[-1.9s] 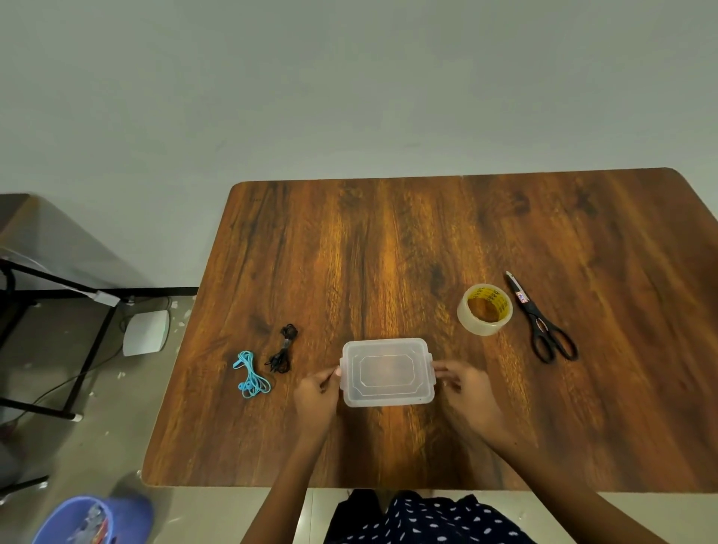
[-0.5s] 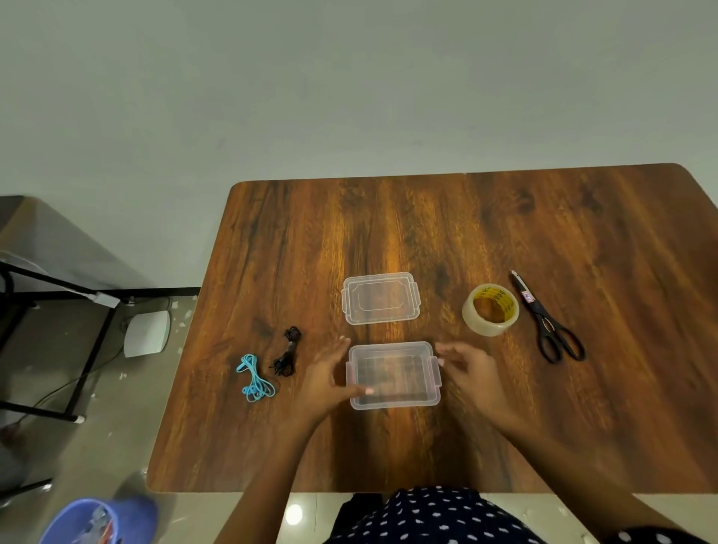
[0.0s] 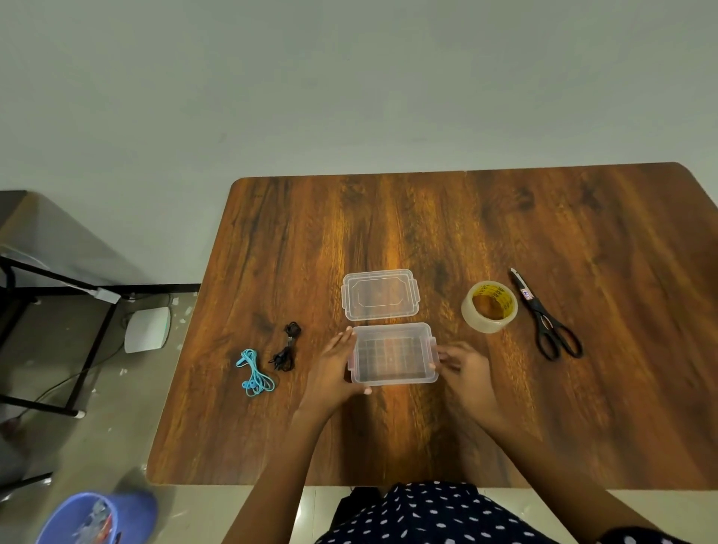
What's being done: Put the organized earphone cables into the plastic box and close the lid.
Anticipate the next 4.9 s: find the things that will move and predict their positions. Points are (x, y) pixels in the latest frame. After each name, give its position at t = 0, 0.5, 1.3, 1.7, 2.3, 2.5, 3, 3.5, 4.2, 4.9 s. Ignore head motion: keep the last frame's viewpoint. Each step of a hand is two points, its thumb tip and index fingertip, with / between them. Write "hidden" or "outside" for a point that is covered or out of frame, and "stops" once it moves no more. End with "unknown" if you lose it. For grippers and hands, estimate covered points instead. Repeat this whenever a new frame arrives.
black earphone cable bundle: (287, 348) (287, 348) (381, 334) (400, 364) (393, 367) stops
blue earphone cable bundle: (255, 374) (255, 374) (255, 374) (255, 374) (255, 374) (255, 369) (308, 336) (391, 344) stops
left hand: (373, 384)/(354, 327) (349, 345)/(329, 322) (380, 337)/(381, 327) (398, 363)/(399, 350) (292, 345)/(292, 346) (260, 361)/(247, 365) (309, 341)/(304, 342) (390, 343)/(388, 332) (353, 315)/(354, 315) (338, 312)/(342, 290)
right hand: (433, 365)/(428, 351) (428, 354)/(426, 339) (437, 355)/(431, 348) (441, 361)/(434, 353) (415, 359)/(411, 351) (416, 365)/(412, 355) (420, 365)/(414, 355) (437, 361)/(432, 351) (438, 344)/(431, 340) (431, 305)/(426, 285)

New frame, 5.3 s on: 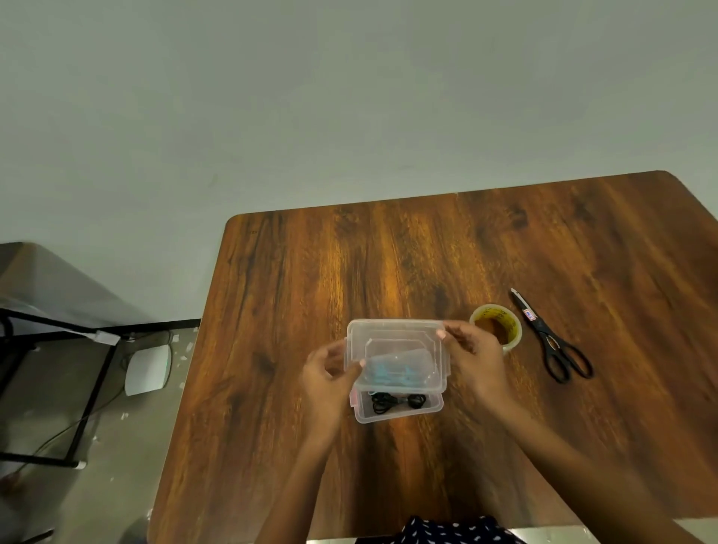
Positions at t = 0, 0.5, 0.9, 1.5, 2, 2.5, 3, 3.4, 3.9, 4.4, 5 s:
clear plastic lid: (397, 354) (396, 384) (396, 384) (396, 384) (396, 383) (397, 377) (397, 346) (404, 335) stops
clear plastic box with red latches: (397, 391) (397, 391) (397, 391) (396, 389) (396, 388) (397, 381) (397, 350) (404, 339) stops
blue earphone cable bundle: (393, 374) (393, 374) (393, 374) (393, 374) (393, 380) (393, 374) (390, 349) (395, 339) stops
roll of clear tape: (495, 329) (495, 329) (495, 329) (495, 329) (495, 329) (495, 329) (493, 330) (482, 329) (468, 330) stops
black scissors: (545, 335) (545, 335) (545, 335) (545, 335) (545, 335) (545, 335) (545, 335) (545, 335) (545, 335) (546, 332) (510, 331)
left hand: (361, 360)/(347, 340) (364, 394)/(347, 380) (360, 397)/(352, 386) (356, 396)/(356, 397) (357, 394)/(355, 396) (365, 395)/(365, 364) (399, 382)/(396, 355) (421, 363)/(403, 342) (420, 364)/(403, 340) (424, 361)/(408, 336) (423, 361)/(407, 334)
right hand: (440, 332)/(433, 325) (426, 365)/(426, 352) (430, 370)/(432, 362) (433, 371)/(438, 365) (435, 371)/(442, 370) (436, 357)/(435, 353) (481, 356)/(474, 337) (483, 354)/(470, 329) (468, 355)/(458, 330) (534, 357)/(540, 336) (498, 361)/(517, 336)

